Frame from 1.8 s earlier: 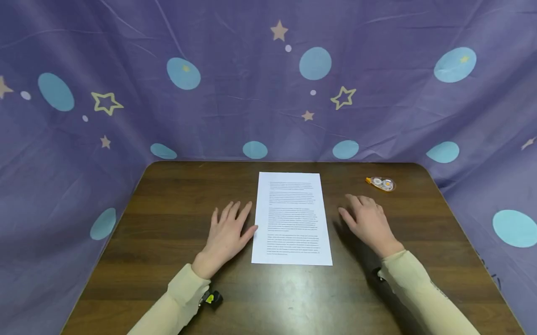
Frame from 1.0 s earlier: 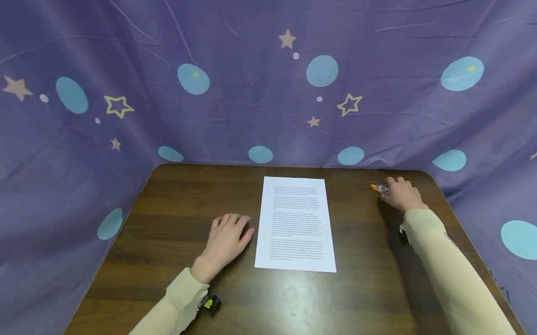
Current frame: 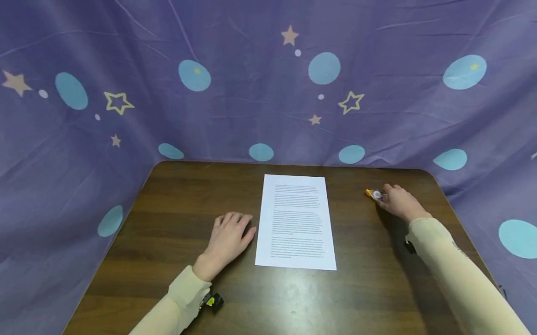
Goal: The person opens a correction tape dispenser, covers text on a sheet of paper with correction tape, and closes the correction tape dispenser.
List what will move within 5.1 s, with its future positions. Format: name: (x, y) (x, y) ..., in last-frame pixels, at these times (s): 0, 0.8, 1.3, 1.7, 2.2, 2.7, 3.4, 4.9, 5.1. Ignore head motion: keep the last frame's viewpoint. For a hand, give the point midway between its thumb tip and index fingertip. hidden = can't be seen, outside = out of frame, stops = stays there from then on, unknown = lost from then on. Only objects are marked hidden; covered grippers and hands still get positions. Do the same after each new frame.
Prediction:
orange and clear correction tape dispenser: (377, 195) (343, 207) (331, 210) (325, 210) (318, 211) (314, 211) (315, 210) (291, 180) (285, 181)
left hand: (247, 224) (248, 224) (249, 225) (249, 226) (259, 225) (290, 212) (293, 215) (268, 207) (268, 207)
right hand: (375, 198) (342, 208) (327, 213) (321, 211) (316, 213) (312, 212) (312, 210) (283, 182) (278, 184)

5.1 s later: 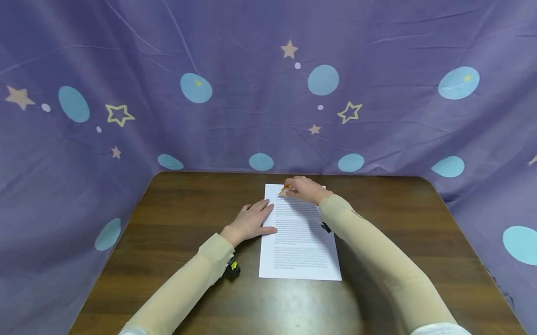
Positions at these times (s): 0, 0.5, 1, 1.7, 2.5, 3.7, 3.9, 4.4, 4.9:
orange and clear correction tape dispenser: (286, 191) (282, 189) (282, 189) (282, 190) (288, 190) (305, 191) (308, 191) (317, 192) (323, 192)
right hand: (278, 193) (273, 192) (274, 193) (276, 194) (280, 193) (298, 194) (301, 194) (310, 194) (317, 194)

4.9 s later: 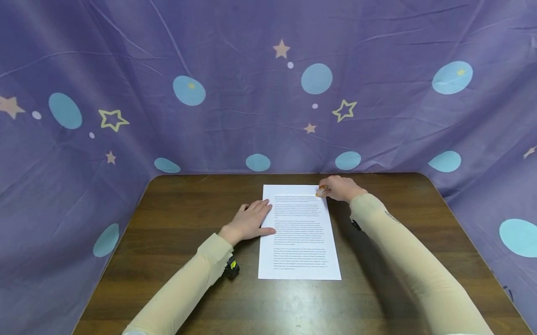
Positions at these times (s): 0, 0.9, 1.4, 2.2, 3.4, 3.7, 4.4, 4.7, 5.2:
orange and clear correction tape dispenser: (321, 191) (302, 192) (296, 193) (296, 193) (311, 194) (315, 194) (323, 194) stops
right hand: (315, 193) (295, 196) (287, 198) (289, 197) (304, 197) (309, 197) (316, 196) stops

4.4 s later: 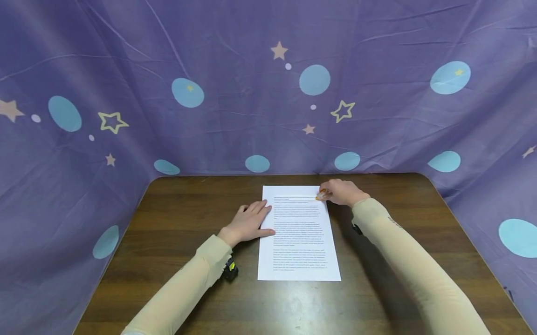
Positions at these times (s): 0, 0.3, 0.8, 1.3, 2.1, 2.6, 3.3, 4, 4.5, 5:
orange and clear correction tape dispenser: (322, 195) (323, 194) (324, 195) (322, 193) (303, 190) (290, 186) (287, 185) (287, 185) (289, 185) (293, 185)
white printed sheet of paper: (297, 231) (297, 231) (297, 231) (298, 227) (299, 219) stops
right hand: (316, 197) (316, 197) (317, 197) (314, 196) (295, 194) (283, 189) (279, 187) (279, 188) (281, 188) (286, 189)

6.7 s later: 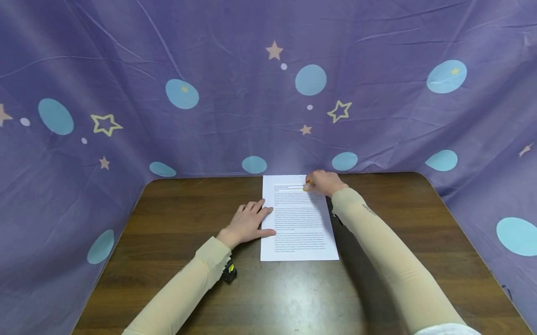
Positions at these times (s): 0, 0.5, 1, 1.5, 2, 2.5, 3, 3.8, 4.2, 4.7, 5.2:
orange and clear correction tape dispenser: (308, 186) (313, 186) (314, 186) (303, 187) (290, 188) (289, 188) (289, 188) (295, 189) (301, 188) (308, 189) (315, 188)
right hand: (300, 190) (306, 188) (309, 190) (294, 190) (282, 192) (282, 192) (283, 193) (288, 193) (293, 193) (300, 192) (307, 192)

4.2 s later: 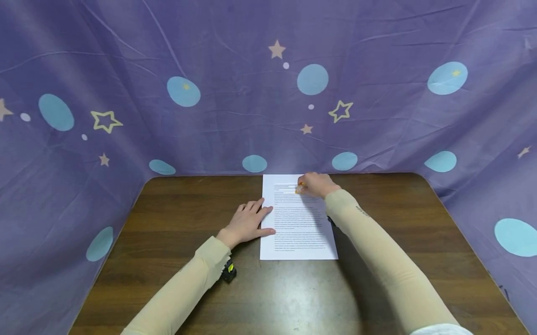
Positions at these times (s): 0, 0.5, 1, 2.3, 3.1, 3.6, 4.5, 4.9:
orange and clear correction tape dispenser: (301, 187) (308, 188) (315, 188) (323, 189) (309, 190) (296, 189) (287, 190) (285, 190)
right hand: (293, 192) (300, 192) (307, 191) (316, 192) (300, 194) (288, 193) (278, 193) (275, 195)

